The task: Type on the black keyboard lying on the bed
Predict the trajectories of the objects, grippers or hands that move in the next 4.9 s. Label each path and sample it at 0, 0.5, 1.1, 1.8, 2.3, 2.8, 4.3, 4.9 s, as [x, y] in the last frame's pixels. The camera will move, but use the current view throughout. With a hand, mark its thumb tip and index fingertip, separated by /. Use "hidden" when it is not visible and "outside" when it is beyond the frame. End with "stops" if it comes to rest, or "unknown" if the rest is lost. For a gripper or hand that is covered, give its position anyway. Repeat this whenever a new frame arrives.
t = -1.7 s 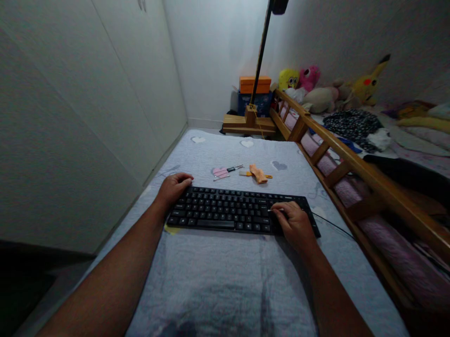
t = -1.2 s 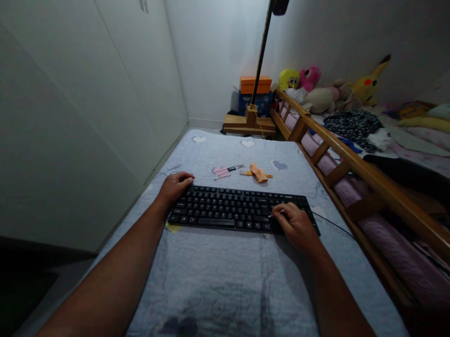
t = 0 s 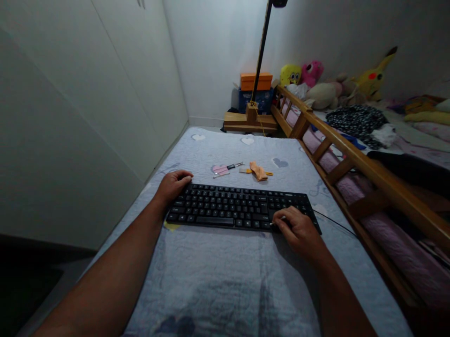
cotton swab: [278, 221] [277, 225] [273, 225] [272, 225] [267, 225] [266, 220] [272, 219] [276, 219]
right hand: [277, 219]/[274, 225] [277, 222]/[273, 228] [272, 223]/[267, 228] [271, 223]/[267, 229] [267, 222]/[262, 229] [266, 218]/[262, 223] [271, 217]/[267, 223] [275, 216]/[272, 223]

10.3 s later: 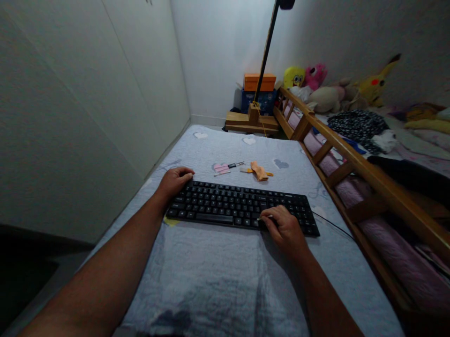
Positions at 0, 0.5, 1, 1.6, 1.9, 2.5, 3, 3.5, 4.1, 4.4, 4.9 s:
right hand: [265, 216]/[260, 221] [259, 217]/[254, 221] [266, 216]/[261, 221] [258, 217]/[253, 221] [262, 216]/[258, 221] [258, 216]/[254, 222] [257, 218]/[251, 223] [257, 220]/[251, 224] [257, 221]/[252, 226] [256, 218]/[252, 222] [257, 221]/[252, 226]

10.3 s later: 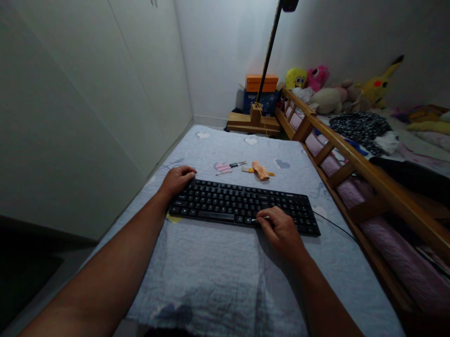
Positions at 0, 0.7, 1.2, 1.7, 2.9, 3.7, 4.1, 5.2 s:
cotton swab: [260, 219] [260, 219] [260, 218] [260, 219] [259, 218] [259, 217] [255, 216] [253, 211]
right hand: [261, 217]/[257, 223] [261, 218]/[257, 223] [261, 217]/[256, 223] [261, 218]/[256, 223] [259, 216]/[255, 221] [259, 216]/[255, 222] [255, 213]/[252, 219] [252, 210]/[249, 216]

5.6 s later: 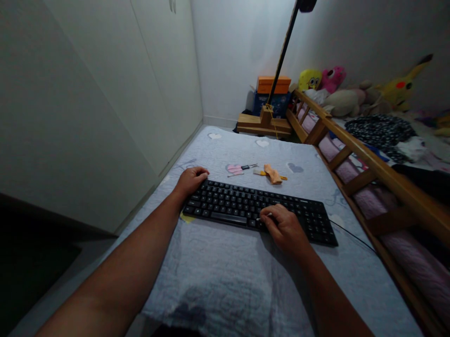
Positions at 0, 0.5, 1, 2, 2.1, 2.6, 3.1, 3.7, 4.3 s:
cotton swab: [264, 216] [259, 218] [255, 217] [254, 221] [254, 222] [254, 218] stops
right hand: [264, 215]/[259, 221] [258, 218]/[253, 222] [254, 217]/[248, 220] [254, 220]/[249, 227] stops

